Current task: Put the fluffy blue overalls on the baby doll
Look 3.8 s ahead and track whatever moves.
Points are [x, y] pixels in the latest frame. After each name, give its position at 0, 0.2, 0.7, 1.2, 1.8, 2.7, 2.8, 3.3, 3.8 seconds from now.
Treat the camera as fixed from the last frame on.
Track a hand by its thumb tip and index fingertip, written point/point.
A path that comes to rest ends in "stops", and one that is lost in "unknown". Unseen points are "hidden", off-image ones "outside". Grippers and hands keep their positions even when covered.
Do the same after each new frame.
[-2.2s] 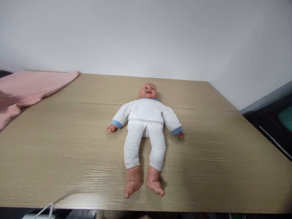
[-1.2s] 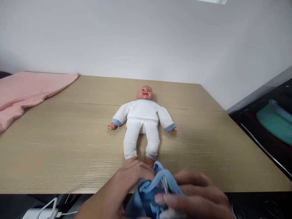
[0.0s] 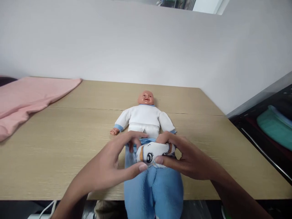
fluffy blue overalls: [153, 179] [152, 176] [146, 170] [143, 181] [144, 179] [144, 173] [145, 172] [144, 180] [144, 181]
left hand: [143, 160]/[144, 137] [145, 156]/[141, 152] [139, 159]/[141, 154] [129, 214]/[151, 174] [126, 172]/[132, 178] [127, 163]/[139, 160] [128, 159]/[138, 159] [136, 184]/[131, 157] [127, 173]/[128, 164]
right hand: [154, 159]/[160, 153] [152, 155]/[155, 144] [148, 159]/[142, 144] [146, 164]/[138, 158] [158, 177]/[140, 166] [140, 167]/[135, 154] [143, 159]/[137, 154] [142, 171]/[137, 167] unknown

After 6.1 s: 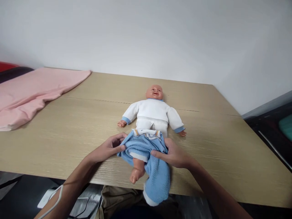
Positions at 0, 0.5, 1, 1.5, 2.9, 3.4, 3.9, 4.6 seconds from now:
fluffy blue overalls: [148, 155] [154, 160] [154, 162] [155, 163] [154, 157] [155, 156] [160, 156] [165, 174]
left hand: [129, 143]/[132, 140] [144, 139]/[145, 128] [155, 157]/[159, 147] [157, 154]/[159, 152] [149, 152]/[159, 151] [151, 158]/[156, 157] [163, 166]/[161, 161] [161, 167]/[167, 158]
right hand: [152, 150]/[151, 146] [165, 158]/[155, 138] [166, 152]/[164, 145] [168, 172]/[171, 173] [165, 168]/[157, 169] [167, 179]/[165, 167] [163, 157]/[165, 143] [173, 184]/[175, 177]

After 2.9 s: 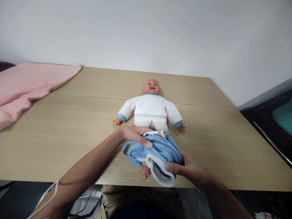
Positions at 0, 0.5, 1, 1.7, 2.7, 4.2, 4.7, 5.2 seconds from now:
fluffy blue overalls: [154, 153] [155, 152] [160, 152] [166, 169] [157, 150] [149, 138] [149, 134] [149, 127]
left hand: [148, 150]/[159, 147] [151, 155]/[156, 154] [163, 162]/[161, 157] [161, 163]/[167, 153] [160, 156]/[160, 149] [131, 130]/[130, 131] [138, 123]/[135, 122] [139, 108]/[135, 110]
right hand: [166, 165]/[157, 165] [169, 176]/[165, 163] [163, 153]/[165, 138] [173, 178]/[175, 172] [171, 150]/[175, 144] [161, 125]/[163, 124] [157, 122]/[159, 121] [158, 111]/[160, 112]

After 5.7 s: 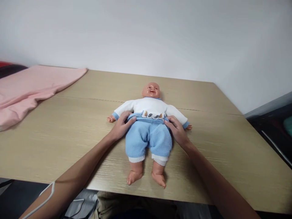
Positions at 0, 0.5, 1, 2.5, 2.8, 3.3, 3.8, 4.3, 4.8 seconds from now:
fluffy blue overalls: [149, 134] [150, 132] [151, 131] [154, 129] [155, 132] [153, 128] [153, 130] stops
left hand: [137, 116]/[134, 119] [136, 116]/[138, 116] [136, 116]/[138, 114] [138, 112]/[138, 114] [137, 120]/[136, 119] [137, 114]/[137, 114] [133, 113]/[132, 115] [132, 109]/[134, 111] [137, 112]/[138, 113]
right hand: [163, 119]/[165, 123] [163, 118]/[164, 120] [168, 113]/[162, 113] [172, 111]/[166, 112] [167, 120]/[171, 123] [171, 116]/[165, 119] unknown

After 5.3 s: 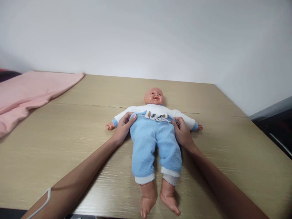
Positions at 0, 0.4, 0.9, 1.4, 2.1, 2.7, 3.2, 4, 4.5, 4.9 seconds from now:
fluffy blue overalls: [156, 140] [154, 141] [151, 138] [148, 136] [150, 137] [151, 137] [153, 138] [153, 137] [151, 137] [151, 137]
left hand: [137, 115]/[137, 118] [131, 113]/[131, 116] [129, 113]/[129, 115] [131, 118]/[131, 120] [123, 110]/[124, 114] [133, 105]/[130, 108] [140, 104]/[137, 105] [137, 114]/[135, 110] [132, 113]/[136, 110] [143, 107]/[143, 102]
right hand: [172, 119]/[173, 120] [173, 116]/[173, 112] [131, 112]/[125, 110] [131, 107]/[126, 106] [136, 104]/[134, 108] [142, 105]/[147, 108] [148, 104]/[153, 108] [150, 105]/[155, 110] [163, 110]/[167, 113] [185, 130]/[186, 121]

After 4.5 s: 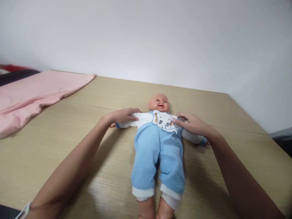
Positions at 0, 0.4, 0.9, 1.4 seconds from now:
left hand: [139, 119]/[142, 115] [151, 114]/[151, 108] [184, 125]/[182, 123] [181, 130]/[182, 128]
right hand: [172, 120]/[175, 122] [194, 143]/[196, 132] [203, 125]/[205, 121] [175, 130]/[178, 119]

